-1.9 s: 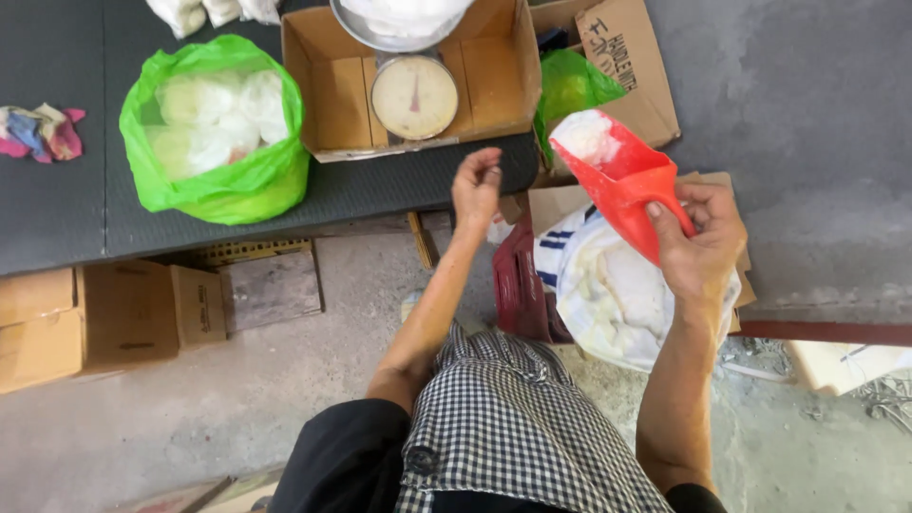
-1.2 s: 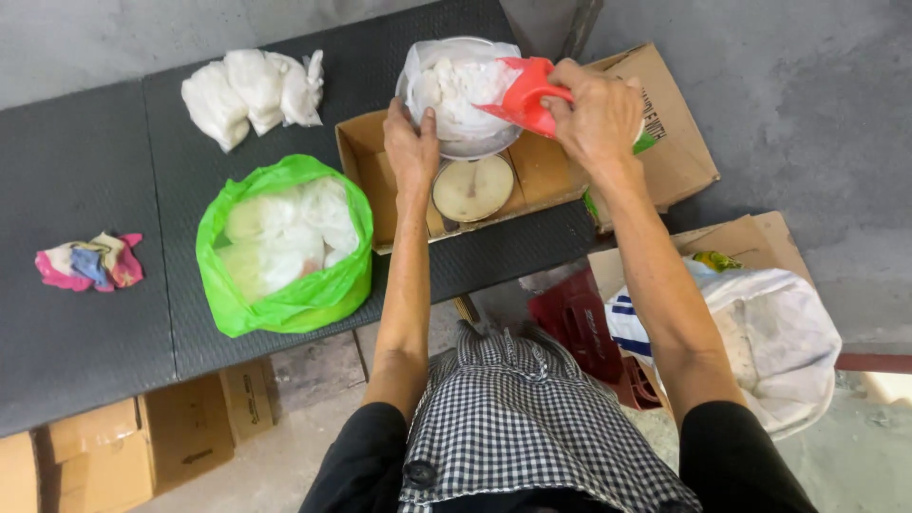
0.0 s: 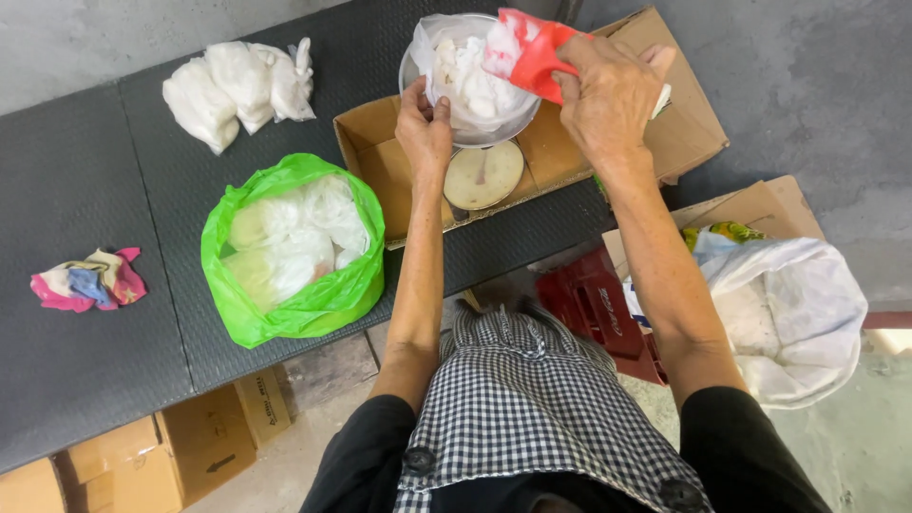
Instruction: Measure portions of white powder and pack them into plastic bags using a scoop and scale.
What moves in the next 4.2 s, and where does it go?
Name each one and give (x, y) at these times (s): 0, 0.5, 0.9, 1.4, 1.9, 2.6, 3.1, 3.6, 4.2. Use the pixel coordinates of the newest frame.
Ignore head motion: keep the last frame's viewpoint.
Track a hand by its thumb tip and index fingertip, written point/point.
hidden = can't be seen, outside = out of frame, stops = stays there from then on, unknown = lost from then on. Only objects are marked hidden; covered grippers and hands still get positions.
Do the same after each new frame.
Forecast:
red plastic scoop: (530, 56) (548, 79) (711, 163) (765, 321) (721, 260) (751, 269) (778, 286) (802, 302) (802, 302)
plastic bag of white powder: (470, 74) (461, 66) (491, 88) stops
left hand: (443, 100)/(423, 79) (446, 108)/(419, 83) (484, 126)/(451, 94) (735, 259)/(736, 252) (842, 348)/(847, 317) (856, 305)/(848, 269) (789, 333)/(792, 300) (734, 297)/(744, 257) (513, 178)/(503, 136)
right hand: (561, 78)/(564, 66) (583, 101)/(597, 87) (772, 209)/(796, 202) (814, 349)/(829, 340) (810, 303)/(786, 285) (835, 305)/(814, 282) (846, 300)/(844, 290) (754, 281)/(758, 256) (607, 127)/(612, 105)

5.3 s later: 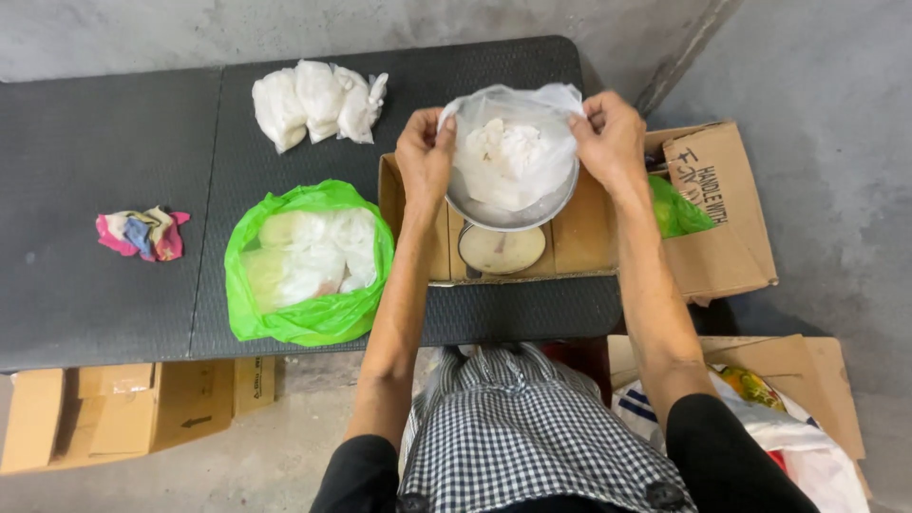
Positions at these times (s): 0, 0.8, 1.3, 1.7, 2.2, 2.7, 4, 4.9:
plastic bag of white powder: (510, 151) (492, 140) (494, 151) (510, 142) (516, 191) (516, 167) (540, 190) (500, 177)
left hand: (451, 119)/(449, 117) (484, 13)/(491, 18) (509, 41)/outside (513, 181)/(472, 71) (555, 155)/(545, 116) (520, 158)/(526, 156) (543, 153)/(538, 146) (495, 156)/(502, 154)
right hand: (571, 118)/(583, 115) outside/(594, 42) (503, 76)/(514, 33) (530, 41)/(539, 18) (496, 101)/(497, 32) (604, 31)/(604, 14) (544, 146)/(547, 128) (508, 178)/(509, 156)

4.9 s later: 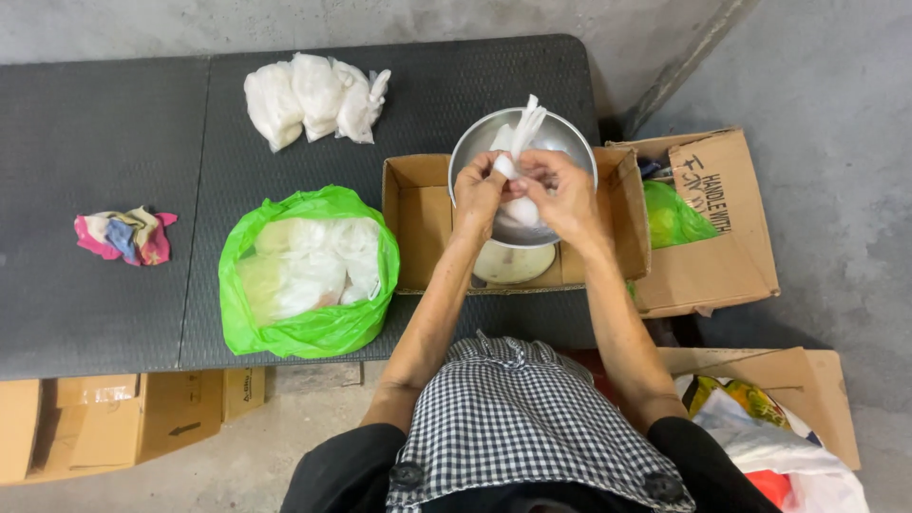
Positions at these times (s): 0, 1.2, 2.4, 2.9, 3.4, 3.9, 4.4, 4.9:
plastic bag of white powder: (519, 182) (501, 174) (516, 178) (491, 162) (357, 215) (280, 156) (286, 104) (298, 103)
left hand: (507, 158)/(513, 155) (501, 166)/(509, 165) (495, 187)/(494, 160) (466, 195)/(441, 166) (337, 206)/(339, 198) (285, 158)/(273, 147) (292, 111)/(278, 98) (312, 129)/(298, 93)
right hand: (523, 182)/(523, 159) (521, 164)/(526, 152) (516, 194)/(533, 160) (508, 135)/(514, 142) (381, 201)/(381, 193) (314, 170)/(325, 151) (308, 124)/(325, 111) (327, 141)/(332, 123)

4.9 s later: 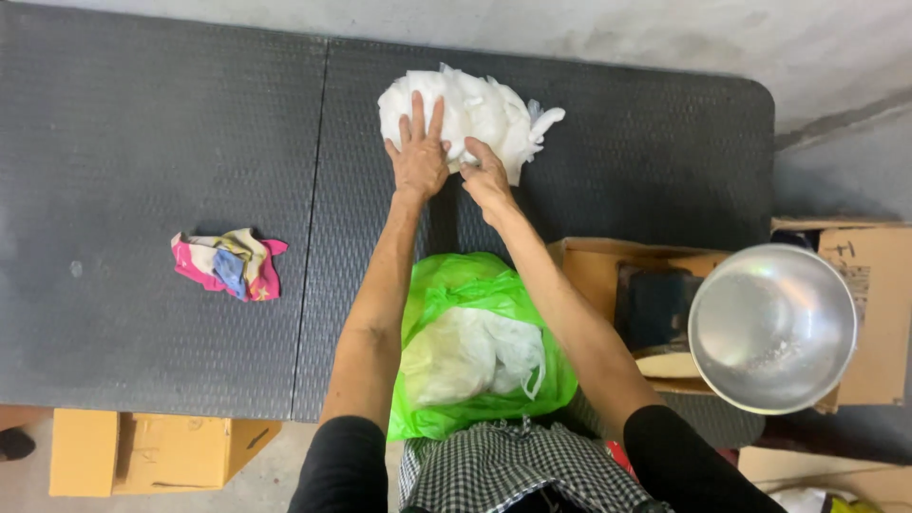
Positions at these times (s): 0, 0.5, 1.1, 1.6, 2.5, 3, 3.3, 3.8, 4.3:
crumpled white plastic bag: (510, 356) (510, 356) (510, 356) (511, 335) (511, 405) (517, 348) (518, 329) (528, 369) (545, 361)
left hand: (447, 147)/(440, 100) (479, 203)/(472, 173) (502, 352)/(492, 332) (474, 334)/(477, 320) (498, 385)/(458, 334) (413, 355)/(428, 335) (450, 351)/(447, 322) (478, 352)/(478, 316) (498, 373)/(522, 345)
right hand: (463, 166)/(468, 138) (495, 205)/(492, 180) (536, 338)/(527, 330) (510, 347)/(510, 318) (550, 328)/(554, 323) (485, 351)/(486, 329) (510, 349)/(512, 335) (564, 339)/(567, 334) (582, 349)/(584, 334)

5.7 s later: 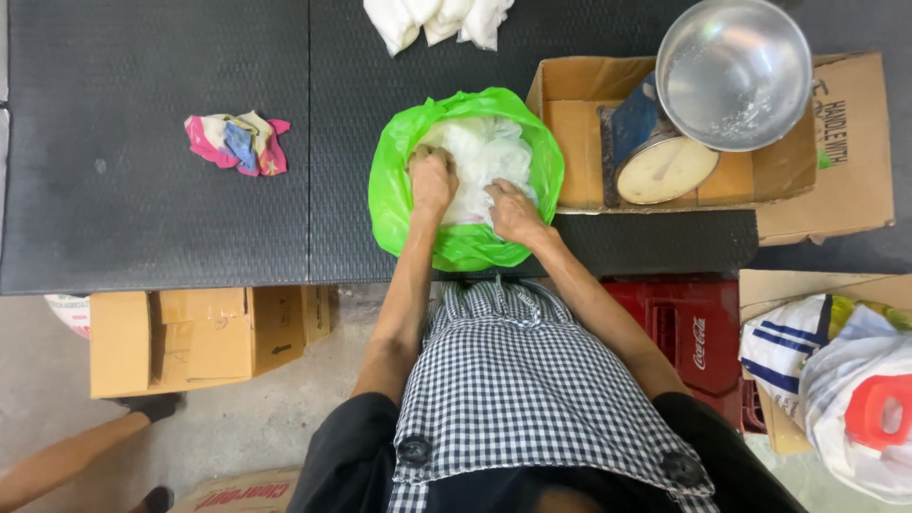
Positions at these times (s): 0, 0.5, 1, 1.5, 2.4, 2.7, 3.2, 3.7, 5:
clear empty plastic bag: (453, 154) (460, 154) (486, 159) (504, 130) (492, 144) (479, 138) (512, 151) (638, 242) (683, 313)
crumpled white plastic bag: (502, 165) (503, 184) (512, 198) stops
left hand: (449, 166)/(449, 159) (440, 151)/(451, 153) (481, 173)/(461, 146) (439, 103)/(449, 98) (437, 118)/(443, 132) (415, 100)/(425, 110) (456, 140)/(463, 140) (588, 225)/(606, 189) (640, 295)/(634, 287)
right hand: (492, 211)/(488, 188) (503, 198)/(505, 171) (529, 161)/(527, 159) (570, 100)/(561, 94) (572, 120)/(564, 123) (522, 150)/(525, 157) (578, 144)/(563, 133) (686, 244)/(679, 235) (749, 315)/(729, 304)

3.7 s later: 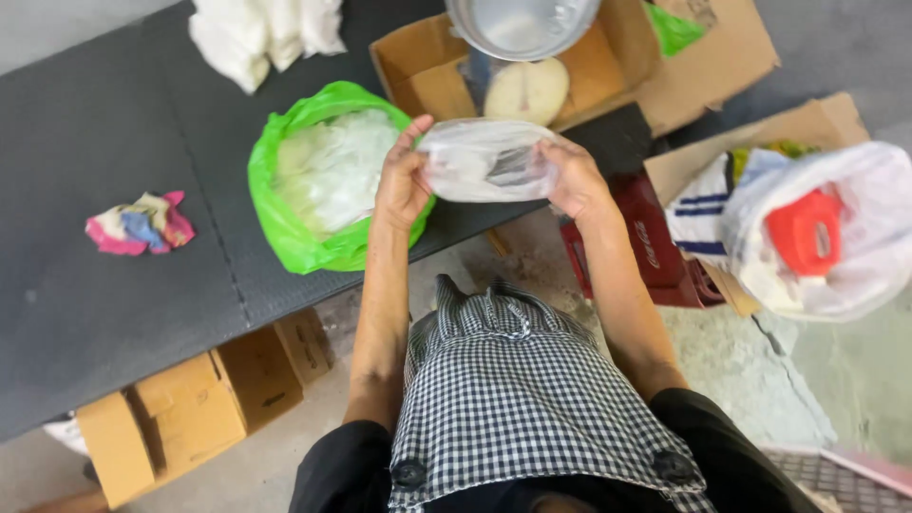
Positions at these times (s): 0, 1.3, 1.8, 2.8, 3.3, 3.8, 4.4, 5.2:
clear empty plastic bag: (487, 160) (596, 216) (596, 212) (577, 212) (594, 213) (583, 205) (582, 205) (594, 120)
left hand: (426, 161)/(431, 121) (551, 213)/(546, 207) (564, 215)/(559, 182) (555, 191)/(560, 190) (574, 211)/(569, 192) (529, 182)/(533, 178) (536, 194)/(534, 187) (528, 118)/(526, 97)
right hand: (536, 145)/(530, 140) (655, 193)/(634, 190) (628, 218)/(633, 180) (600, 255)/(603, 247) (657, 195)/(635, 193) (631, 215)/(631, 199) (652, 177)/(644, 177) (705, 83)/(700, 62)

